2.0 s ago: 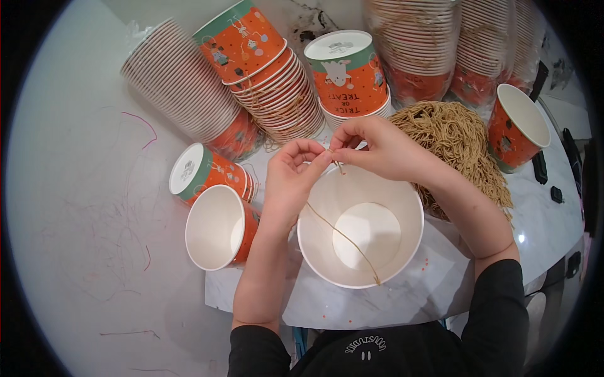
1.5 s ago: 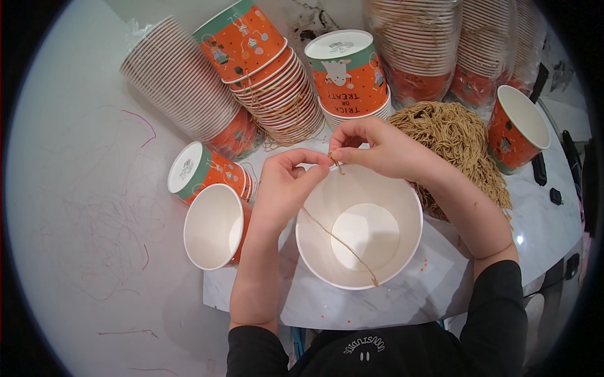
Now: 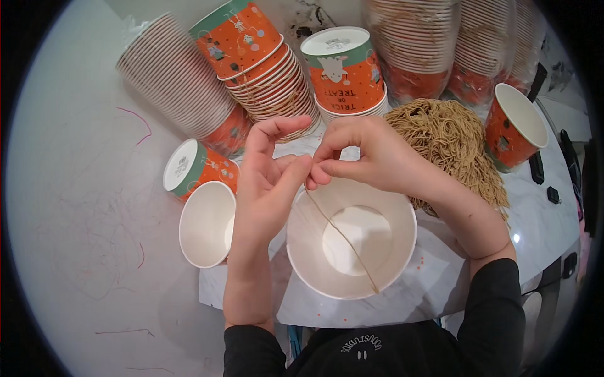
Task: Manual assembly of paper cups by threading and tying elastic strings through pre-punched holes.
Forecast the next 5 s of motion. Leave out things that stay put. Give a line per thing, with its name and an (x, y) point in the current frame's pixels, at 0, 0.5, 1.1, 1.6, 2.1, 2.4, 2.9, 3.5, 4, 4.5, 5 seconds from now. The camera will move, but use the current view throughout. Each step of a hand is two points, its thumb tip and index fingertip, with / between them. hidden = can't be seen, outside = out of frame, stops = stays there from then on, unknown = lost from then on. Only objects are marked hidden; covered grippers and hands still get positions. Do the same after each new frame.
orange Halloween paper cup: (352, 236) (357, 244) (291, 115) (234, 106) (243, 96) (232, 109) (245, 144) stops
tan elastic string: (335, 226) (334, 245) (263, 115) (360, 174) (333, 174) (262, 168) (306, 163) (306, 163) hidden hidden hidden
orange Halloween paper cup: (208, 224) (208, 224) (208, 224) (208, 224) (242, 231) (272, 226) (278, 223) (276, 217) (324, 177) (326, 191) (326, 191)
tan elastic string: hidden hidden hidden hidden hidden hidden hidden hidden (390, 129) (334, 174) (324, 181)
short stack of orange paper cups: (200, 170) (200, 170) (200, 170) (200, 170) (241, 179) (274, 165) (288, 170) stops
left hand: (310, 157)/(298, 123) (303, 166)/(290, 135) (202, 205)/(186, 158) (209, 195)/(162, 147) (218, 197)/(207, 162) (232, 195)/(202, 146) (242, 184)/(208, 146) (304, 279)/(309, 260) (330, 225)/(337, 211) (319, 193)/(321, 186) (307, 180)/(314, 192)
right hand: (326, 171)/(325, 160) (324, 188)/(322, 180) (344, 126)/(334, 118) (343, 110)/(367, 32) (338, 106)/(338, 54) (306, 118)/(292, 73) (319, 179)/(309, 157) (420, 137)/(415, 130) (405, 139)/(410, 134) (353, 170)/(354, 162) (346, 183)/(345, 173)

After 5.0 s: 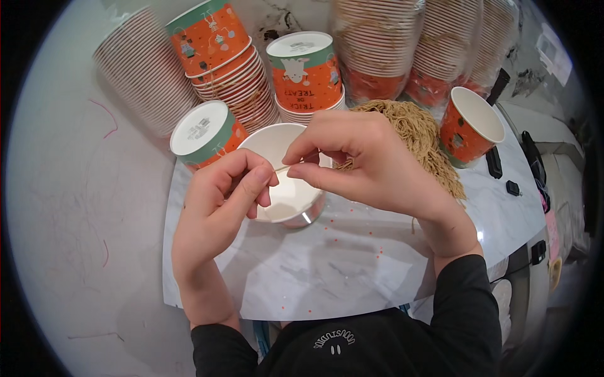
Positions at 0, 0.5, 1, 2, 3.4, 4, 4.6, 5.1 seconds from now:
orange Halloween paper cup: (283, 181) (284, 173) (301, 159) (304, 184) (306, 195) (325, 201) (334, 196) (337, 201)
tan elastic string: (281, 169) (321, 112) (320, 117) (301, 166) (302, 146) (309, 155) (312, 156) (313, 160)
left hand: (265, 168)/(272, 181) (289, 194)/(298, 159) (253, 184)/(263, 157) (284, 190)/(286, 152) (283, 178)/(284, 162) (300, 180)/(299, 153) (305, 184)/(311, 163) (301, 161)/(300, 168)
right hand: (302, 170)/(301, 161) (337, 121)/(336, 111) (340, 113)/(337, 104) (315, 160)/(316, 157) (317, 147)/(316, 139) (322, 157)/(321, 146) (325, 159)/(323, 147) (324, 168)/(329, 152)

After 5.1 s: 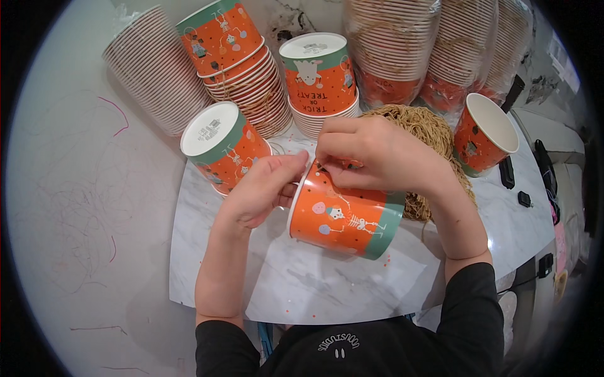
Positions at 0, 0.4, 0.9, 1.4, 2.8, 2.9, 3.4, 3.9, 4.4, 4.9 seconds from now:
orange Halloween paper cup: (344, 209) (351, 212) (353, 212) (358, 213) (306, 253) (316, 251) (304, 244) (354, 274) (357, 227) (343, 222)
tan elastic string: (322, 167) (321, 169) (322, 176) hidden (273, 191) (269, 186) (300, 187) (327, 188) (309, 153) (352, 135)
left hand: (309, 167)/(309, 174) (303, 168)/(304, 173) (312, 192)/(321, 182) (312, 172)/(323, 173) (247, 171)/(258, 173) (251, 171)/(262, 171) (294, 192)/(290, 158) (317, 187)/(333, 178) (284, 146)/(299, 137) (302, 150)/(315, 161)
right hand: (332, 175)/(338, 159) (336, 177)/(336, 161) (337, 178)/(334, 167) (333, 177)/(332, 165) (283, 196)/(290, 167) (283, 195)/(289, 184) (296, 191)/(290, 185) (311, 181)/(307, 179) (322, 144)/(324, 149) (319, 142)/(323, 143)

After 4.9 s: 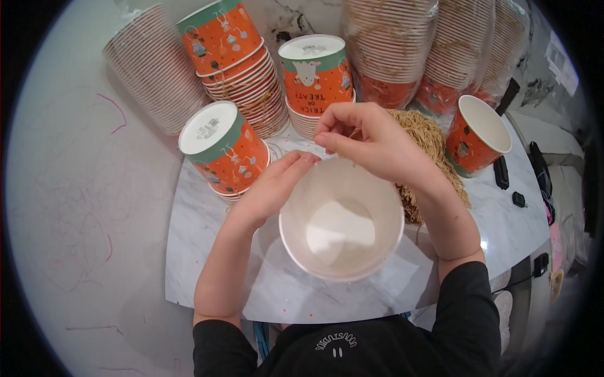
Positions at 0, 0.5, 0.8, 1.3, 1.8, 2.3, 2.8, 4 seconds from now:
orange Halloween paper cup: (342, 219) (354, 287) (325, 273) (320, 249) (319, 250) (324, 237) (327, 245) (332, 243)
tan elastic string: (351, 135) (316, 161) (291, 179) (278, 170) (272, 142) (305, 166) (309, 173) (308, 173)
left hand: (302, 149)/(315, 159) (321, 187)/(339, 192) (261, 137)/(274, 144) (242, 124)/(260, 122) (242, 126)/(252, 111) (291, 160)/(296, 150) (299, 165)/(301, 166) (306, 148)/(311, 160)
right hand: (320, 140)/(324, 142) (295, 206)/(296, 196) (302, 246)/(295, 238) (296, 160)/(297, 156) (287, 185)/(286, 183) (298, 154)/(295, 155) (304, 158)/(308, 147) (318, 154)/(316, 146)

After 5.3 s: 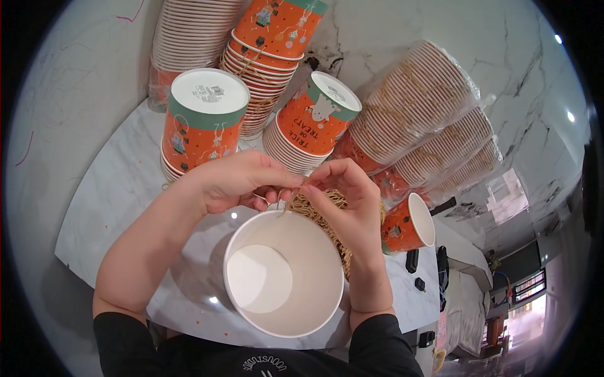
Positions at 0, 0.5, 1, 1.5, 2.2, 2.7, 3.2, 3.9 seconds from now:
orange Halloween paper cup: (283, 273) (284, 273) (283, 273) (283, 272) (282, 261) (282, 257) stops
tan elastic string: (284, 201) (283, 200) (282, 205) (283, 195) (290, 187) stops
left hand: (300, 179)/(290, 193) (301, 175)/(283, 200) (294, 190)/(285, 200) (280, 187)/(281, 183) (288, 182)/(288, 172) (290, 178)/(288, 169) (289, 176)/(284, 169) (292, 178)/(286, 179)
right hand: (307, 189)/(314, 177) (303, 207)/(304, 200) (305, 210)/(306, 203) (297, 191)/(301, 181) (299, 181)/(302, 173) (297, 179)/(299, 176) stops

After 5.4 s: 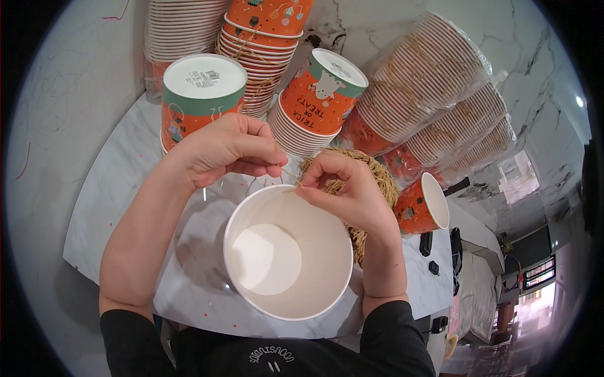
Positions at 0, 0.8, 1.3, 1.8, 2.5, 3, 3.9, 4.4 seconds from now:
orange Halloween paper cup: (288, 253) (287, 256) (289, 253) (288, 255) (286, 251) (279, 246) (277, 236) (287, 241)
tan elastic string: (283, 176) (281, 167) (293, 176) (290, 148) (283, 169) (287, 168) (290, 162) (287, 159)
left hand: (279, 155)/(266, 151) (280, 147)/(269, 127) (301, 151)/(295, 136) (296, 122)/(277, 116) (274, 161)/(273, 141) (286, 181)/(276, 157) (292, 156)/(292, 136) (299, 134)/(300, 107)
right hand: (304, 194)/(312, 190) (301, 202)/(312, 195) (299, 166)/(303, 154) (287, 190)/(288, 183) (286, 176)/(286, 174) (290, 162)/(289, 163) (286, 170)/(295, 157) (292, 171)/(293, 166)

